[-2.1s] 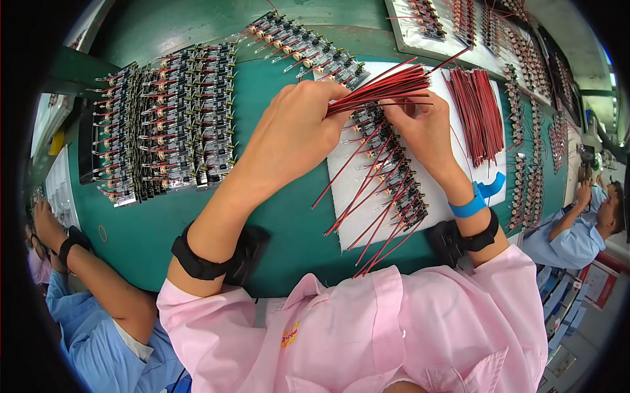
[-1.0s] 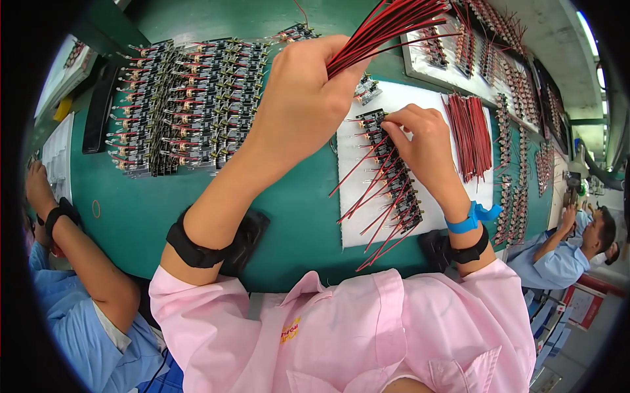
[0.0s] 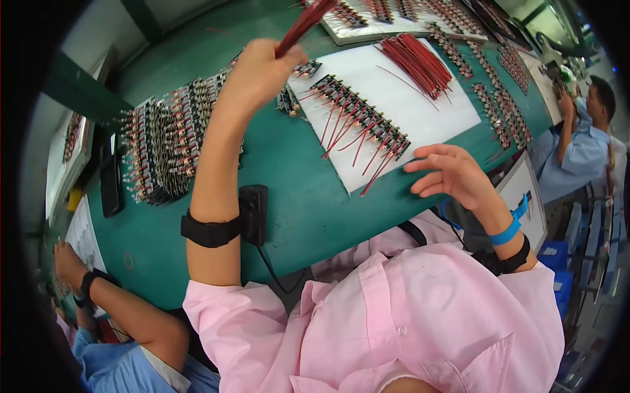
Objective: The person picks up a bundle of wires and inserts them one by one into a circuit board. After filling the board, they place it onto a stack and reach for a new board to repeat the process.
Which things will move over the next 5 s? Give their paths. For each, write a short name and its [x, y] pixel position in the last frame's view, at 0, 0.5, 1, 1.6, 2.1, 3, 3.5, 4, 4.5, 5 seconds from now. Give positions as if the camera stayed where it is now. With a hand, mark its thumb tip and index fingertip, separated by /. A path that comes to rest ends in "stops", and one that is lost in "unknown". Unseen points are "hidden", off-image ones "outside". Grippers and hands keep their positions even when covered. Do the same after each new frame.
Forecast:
bundle of red and black wires: [303, 26] [316, 65] [307, 66] [339, 52] [397, 56] [340, 96] [240, 42] [208, 10] [140, 25] [132, 19]
circuit board strip with long wires: [361, 114] [361, 114] [368, 117] [457, 112] [535, 120] [529, 114] stops
circuit board strip: [303, 69] [303, 69] [303, 69] [303, 69] [303, 69] [303, 69] [303, 69] [303, 69] [269, 63] [272, 62]
left hand: [303, 53]/[290, 67] [311, 84]/[296, 97] [312, 88]/[297, 105] [367, 78]/[364, 90] [419, 82]/[410, 92] [370, 117]/[366, 130] [228, 65]/[221, 74] [198, 33]/[199, 34] [152, 17]/[163, 28] [130, 31]/[140, 40]
right hand: [433, 154]/[420, 156] [431, 155]/[412, 154] [421, 151]/[412, 153] [502, 147]/[498, 150] [548, 148]/[546, 148] [548, 158]/[545, 153] [432, 345]/[415, 362] [338, 166]/[329, 144] [322, 63]/[324, 69] [317, 57]/[318, 60]

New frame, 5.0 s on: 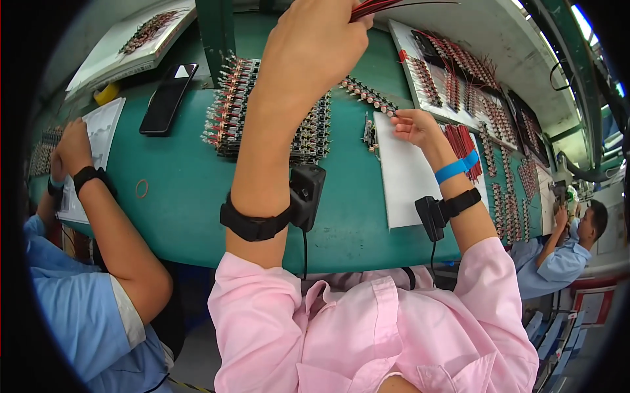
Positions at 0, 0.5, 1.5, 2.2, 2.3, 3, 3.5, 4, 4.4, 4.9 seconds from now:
bundle of red and black wires: [372, 7] [379, 13] [298, 86] [369, 149] [367, 151] [365, 130] [418, 203] [414, 201] [403, 199] [418, 225]
circuit board strip: [368, 96] [377, 91] [405, 188] [411, 187] stops
single red and black wire: hidden hidden hidden hidden hidden hidden hidden hidden [426, 207] [458, 206]
left hand: [371, 16]/[357, 24] [360, 28]/[352, 30] [332, 106]/[326, 116] [364, 158]/[372, 157] [361, 158]/[370, 158] [372, 151]/[376, 148] [424, 202]/[438, 210] [434, 209]/[436, 201] [418, 202]/[423, 201] [433, 233]/[429, 233]
right hand: [399, 112]/[398, 113] [411, 112]/[409, 113] [452, 212]/[442, 214] [448, 210]/[448, 200] [447, 210]/[448, 200] [461, 203]/[461, 194] [432, 235]/[430, 228] [424, 234]/[427, 232] [434, 227]/[436, 226] [447, 225]/[444, 225]

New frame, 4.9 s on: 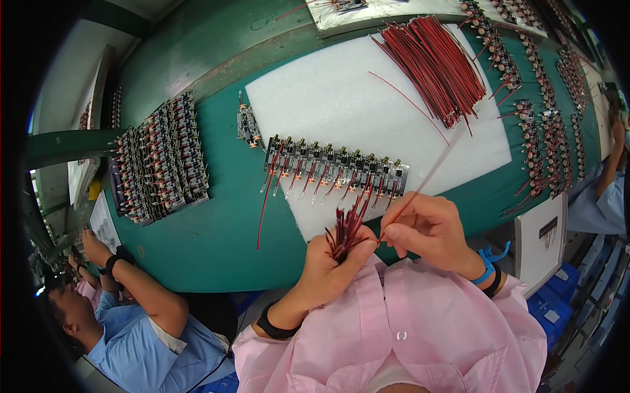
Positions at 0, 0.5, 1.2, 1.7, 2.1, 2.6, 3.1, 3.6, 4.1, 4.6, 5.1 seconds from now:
bundle of red and black wires: [345, 233] [322, 216] [335, 225] [353, 245] [255, 294] [216, 256] [226, 260] [231, 276] [253, 246] [259, 245] [261, 247]
single red and black wire: [420, 187] [401, 164] [398, 159] [406, 174] [318, 81] [288, 75] [286, 78] [285, 84] [285, 89] [289, 84] [287, 90]
left hand: [371, 242]/[371, 238] [356, 232]/[361, 235] [359, 237]/[358, 230] [353, 242]/[351, 236] [276, 257]/[282, 249] [230, 235]/[246, 242] [238, 236]/[250, 250] [240, 238]/[250, 250] [260, 226]/[247, 238] [261, 228]/[249, 237] [263, 231]/[254, 234]
right hand: [389, 232]/[388, 230] [373, 223]/[372, 226] [370, 227]/[376, 229] [369, 239]/[372, 235] [336, 157]/[346, 154] [311, 130]/[319, 128] stops

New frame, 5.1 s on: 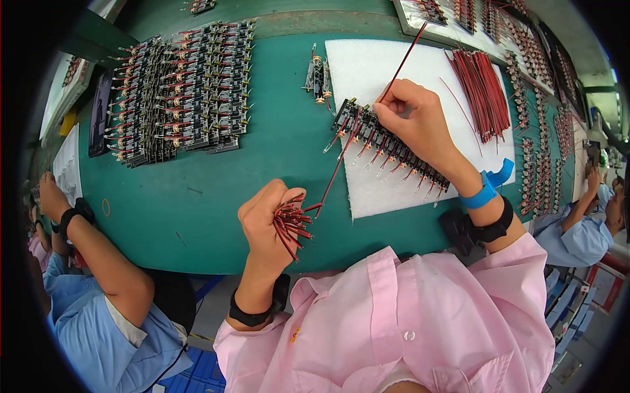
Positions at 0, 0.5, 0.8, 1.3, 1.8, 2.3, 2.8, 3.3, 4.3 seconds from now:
bundle of red and black wires: [290, 221] [279, 213] [282, 176] outside outside outside hidden [173, 54] [270, 41]
circuit board strip: [203, 5] [203, 5] [203, 5] [203, 5] [203, 5] outside outside [135, 75] [134, 99]
single red and black wire: [404, 61] [380, 98] [364, 124] [337, 169] stops
left hand: [295, 202]/[285, 204] [292, 186]/[285, 196] [295, 164]/[290, 195] outside outside outside outside [166, 86]/[153, 97] [297, 23]/[348, 27]
right hand: [379, 109]/[386, 108] [381, 112]/[384, 109] [395, 123]/[382, 113] [453, 134]/[443, 120] [462, 136]/[456, 128] [457, 139]/[453, 129] [459, 151]/[454, 142] [454, 196]/[452, 188] [329, 86]/[339, 98]

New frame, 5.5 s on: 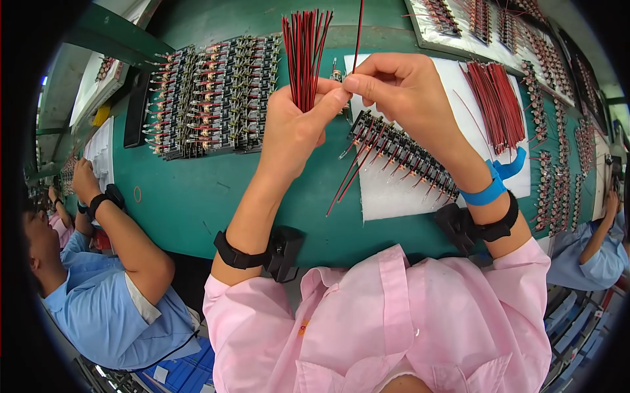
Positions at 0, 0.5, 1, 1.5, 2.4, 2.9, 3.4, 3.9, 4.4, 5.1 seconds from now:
bundle of red and black wires: [304, 64] [342, 78] [367, 100] [359, 90] [358, 91] [358, 91] [358, 90] [292, 69] [313, 74] [345, 56]
single red and black wire: [358, 34] [402, 54] [425, 78] [420, 77] [426, 79] [429, 86] [426, 82] [406, 129] [377, 191] [377, 191]
left hand: [347, 91]/[347, 98] [349, 106]/[347, 103] [363, 125]/[366, 114] [359, 116]/[363, 101] [358, 113]/[359, 105] unknown
right hand: [351, 81]/[355, 89] [366, 98]/[371, 99] [403, 122]/[403, 115] [404, 120]/[413, 124] [405, 121]/[413, 125] [406, 123]/[411, 123] [405, 122]/[409, 123] [409, 131]/[409, 129] [377, 116]/[387, 116] [399, 79]/[400, 92]

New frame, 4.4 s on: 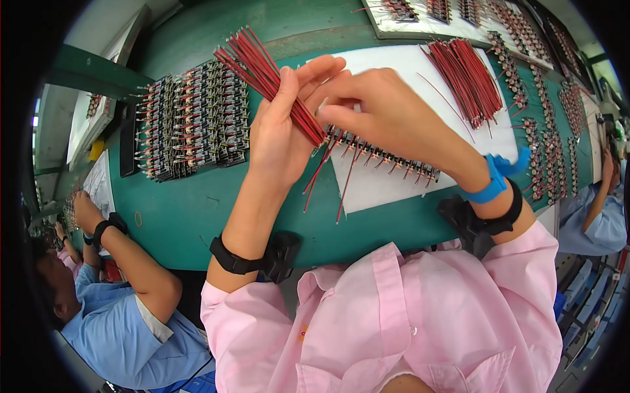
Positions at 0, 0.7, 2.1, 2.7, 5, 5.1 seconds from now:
bundle of red and black wires: [271, 84] [298, 62] [315, 73] [316, 75] [322, 75] [322, 75]
single red and black wire: hidden [359, 37] [398, 70] [401, 72] hidden [398, 73]
left hand: [280, 66]/[331, 63] [322, 78]/[330, 93] [329, 94]/[324, 95] [329, 96]/[325, 95] [325, 99]/[330, 91] [326, 100]/[330, 91]
right hand: [337, 111]/[348, 110] [348, 71]/[353, 84] [383, 116]/[392, 119] [384, 116]/[391, 118] unknown

